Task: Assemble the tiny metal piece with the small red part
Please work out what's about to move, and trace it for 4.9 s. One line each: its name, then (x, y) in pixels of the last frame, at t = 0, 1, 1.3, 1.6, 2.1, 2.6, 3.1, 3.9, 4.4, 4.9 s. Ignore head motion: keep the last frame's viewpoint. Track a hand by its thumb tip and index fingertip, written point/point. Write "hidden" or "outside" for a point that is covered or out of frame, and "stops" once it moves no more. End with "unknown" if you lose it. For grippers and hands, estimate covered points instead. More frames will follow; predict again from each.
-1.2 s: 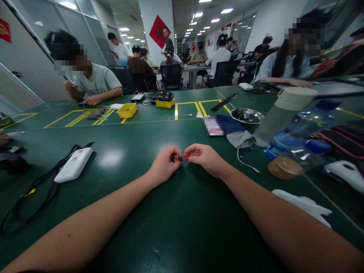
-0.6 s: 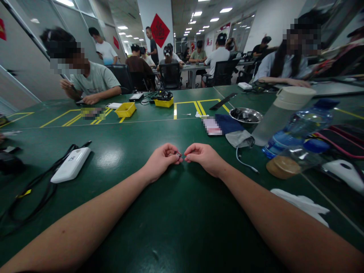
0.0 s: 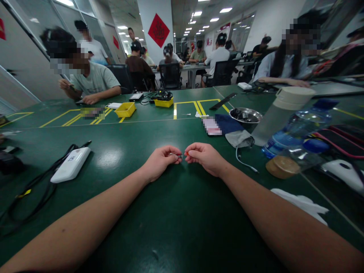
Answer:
right hand: (188, 154)/(187, 152) (186, 160)/(184, 155) stops

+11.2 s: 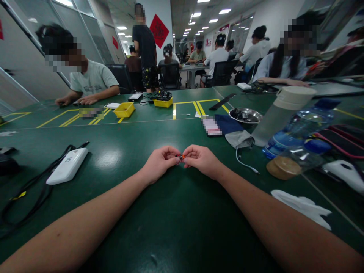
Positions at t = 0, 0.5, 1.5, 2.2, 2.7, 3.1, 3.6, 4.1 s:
tiny metal piece: (180, 158) (180, 155) (170, 153) hidden hidden hidden (177, 167) (178, 163)
small red part: (183, 157) (177, 154) (166, 149) hidden hidden (110, 151) (146, 157) (185, 164)
left hand: (181, 160)/(180, 156) (182, 160)/(184, 152) (168, 147)/(169, 148) (174, 161)/(172, 162) (95, 140)/(101, 144) (99, 134)/(115, 137) (175, 155)/(178, 148) (178, 167)/(178, 165)
right hand: (183, 162)/(184, 157) (182, 166)/(182, 156) (182, 158)/(183, 147) (182, 159)/(180, 151) (182, 160)/(179, 155) (181, 160)/(178, 158) (186, 164)/(179, 161) (185, 168)/(183, 165)

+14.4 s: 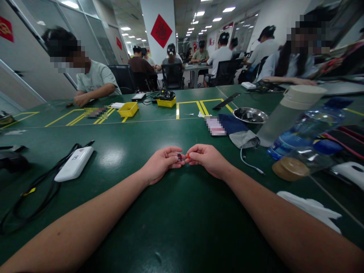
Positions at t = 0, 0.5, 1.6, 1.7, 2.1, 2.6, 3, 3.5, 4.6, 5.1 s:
left hand: (181, 158)/(183, 151) (182, 163)/(183, 156) (182, 161)/(185, 156) (182, 160)/(185, 155) (182, 161)/(184, 156) (182, 161)/(184, 156) (183, 161)/(181, 159) (182, 164)/(181, 158) (182, 165)/(182, 160) (182, 165)/(183, 160)

